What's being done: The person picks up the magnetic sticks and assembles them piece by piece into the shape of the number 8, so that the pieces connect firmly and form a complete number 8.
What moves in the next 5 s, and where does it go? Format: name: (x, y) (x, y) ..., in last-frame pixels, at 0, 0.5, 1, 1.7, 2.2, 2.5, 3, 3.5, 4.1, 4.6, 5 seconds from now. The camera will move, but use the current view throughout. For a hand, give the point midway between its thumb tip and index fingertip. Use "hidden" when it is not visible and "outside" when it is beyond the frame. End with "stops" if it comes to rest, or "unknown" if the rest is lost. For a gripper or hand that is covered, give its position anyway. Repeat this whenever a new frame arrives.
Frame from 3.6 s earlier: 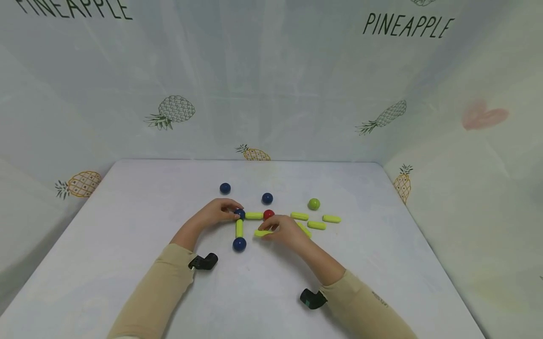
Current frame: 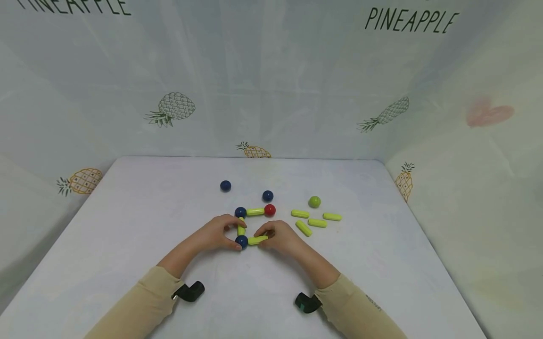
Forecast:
dark blue magnetic ball: (268, 196) (268, 196) (268, 196) (267, 196) (267, 196) (267, 196) (268, 196) (269, 195) (271, 204) (273, 214) (273, 222)
left hand: (244, 241) (244, 241) (242, 237) (240, 235) (240, 234) stops
right hand: (257, 244) (266, 233) (269, 215) (269, 199) (267, 197) (266, 196) (266, 196) (267, 196) (269, 206) (269, 216) (269, 224)

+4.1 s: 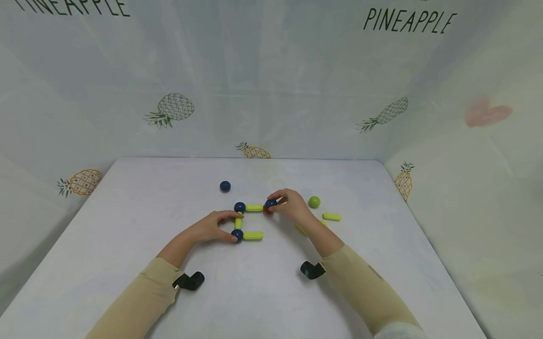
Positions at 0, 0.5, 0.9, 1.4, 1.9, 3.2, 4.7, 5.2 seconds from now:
dark blue magnetic ball: (271, 204) (272, 214) (272, 222) (272, 229) (271, 234) stops
right hand: (269, 206) (269, 216) (268, 225) (270, 233) (271, 237) (283, 231) (302, 228) (302, 226)

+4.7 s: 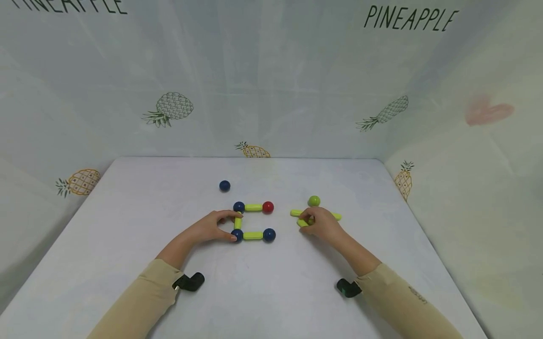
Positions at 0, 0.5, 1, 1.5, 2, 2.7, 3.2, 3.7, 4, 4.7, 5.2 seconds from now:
yellow-green magnetic stick: (305, 225) (304, 223) (296, 221) (287, 216) (278, 212) (273, 212) (270, 215) stops
right hand: (302, 228) (302, 226) (294, 223) (283, 218) (275, 213) (271, 209) (269, 212) (268, 215) (267, 216) (267, 218) (277, 214)

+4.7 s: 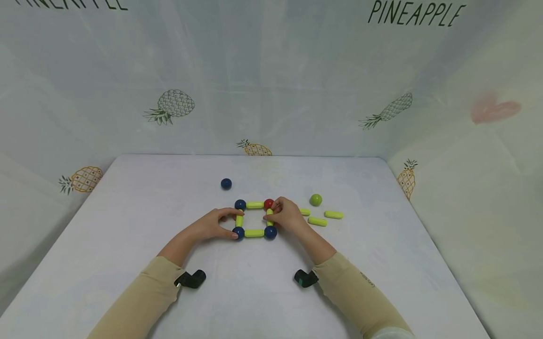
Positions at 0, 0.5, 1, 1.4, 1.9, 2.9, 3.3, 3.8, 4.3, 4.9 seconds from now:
magnetic stick-and-ball frame: (255, 218) (255, 217) (258, 212) (261, 207) (263, 204) (268, 200) stops
yellow-green magnetic stick: (255, 234) (255, 231) (259, 225) (262, 220) (265, 216) (270, 212) stops
dark blue magnetic ball: (270, 233) (271, 230) (274, 223) (278, 219) (279, 214) (284, 209) stops
yellow-green magnetic stick: (269, 218) (270, 216) (273, 209) (275, 205) (277, 201) (281, 197) stops
yellow-green magnetic stick: (305, 212) (305, 212) (305, 212) (300, 212) (300, 212) (295, 213) (282, 218) (269, 224) (262, 228) (260, 229)
left hand: (241, 228) (242, 226) (246, 220) (249, 216) (251, 212) (257, 208) stops
right hand: (269, 216) (279, 213) (295, 212) (297, 213) (297, 214) (293, 214) (280, 219) (268, 225) (261, 227) (258, 228)

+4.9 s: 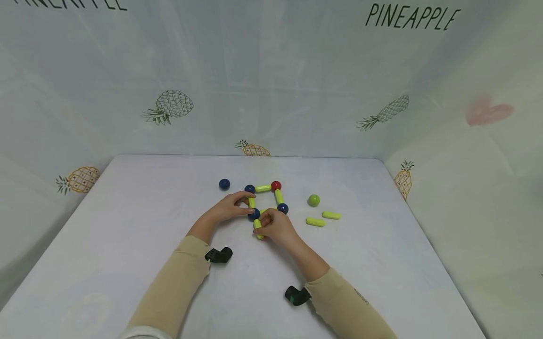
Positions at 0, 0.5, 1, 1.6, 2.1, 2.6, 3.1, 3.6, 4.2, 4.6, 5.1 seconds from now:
green magnetic ball: (314, 201) (314, 201) (314, 201) (314, 201) (314, 201) (314, 201) (316, 197) (317, 196) (315, 197) (306, 201) (296, 207)
right hand: (256, 229) (256, 228) (256, 228) (274, 218) (294, 208) (308, 203) (314, 199) (317, 198) (314, 199) (305, 202) (294, 209)

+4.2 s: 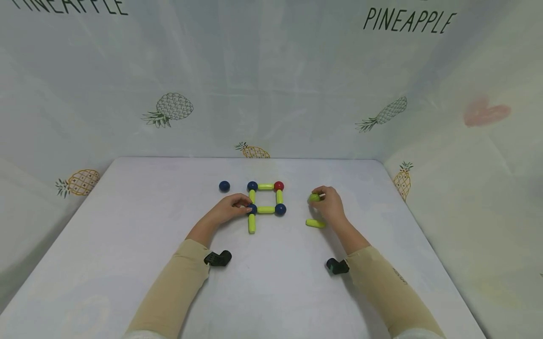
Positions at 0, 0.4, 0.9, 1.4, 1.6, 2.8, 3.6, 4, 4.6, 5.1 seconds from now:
green magnetic ball: (315, 199) (306, 203) (296, 208) (286, 215) (281, 218) (263, 235) (258, 239) stops
right hand: (314, 200) (305, 203) (294, 210) (285, 217) (280, 221) (261, 239) (256, 244) stops

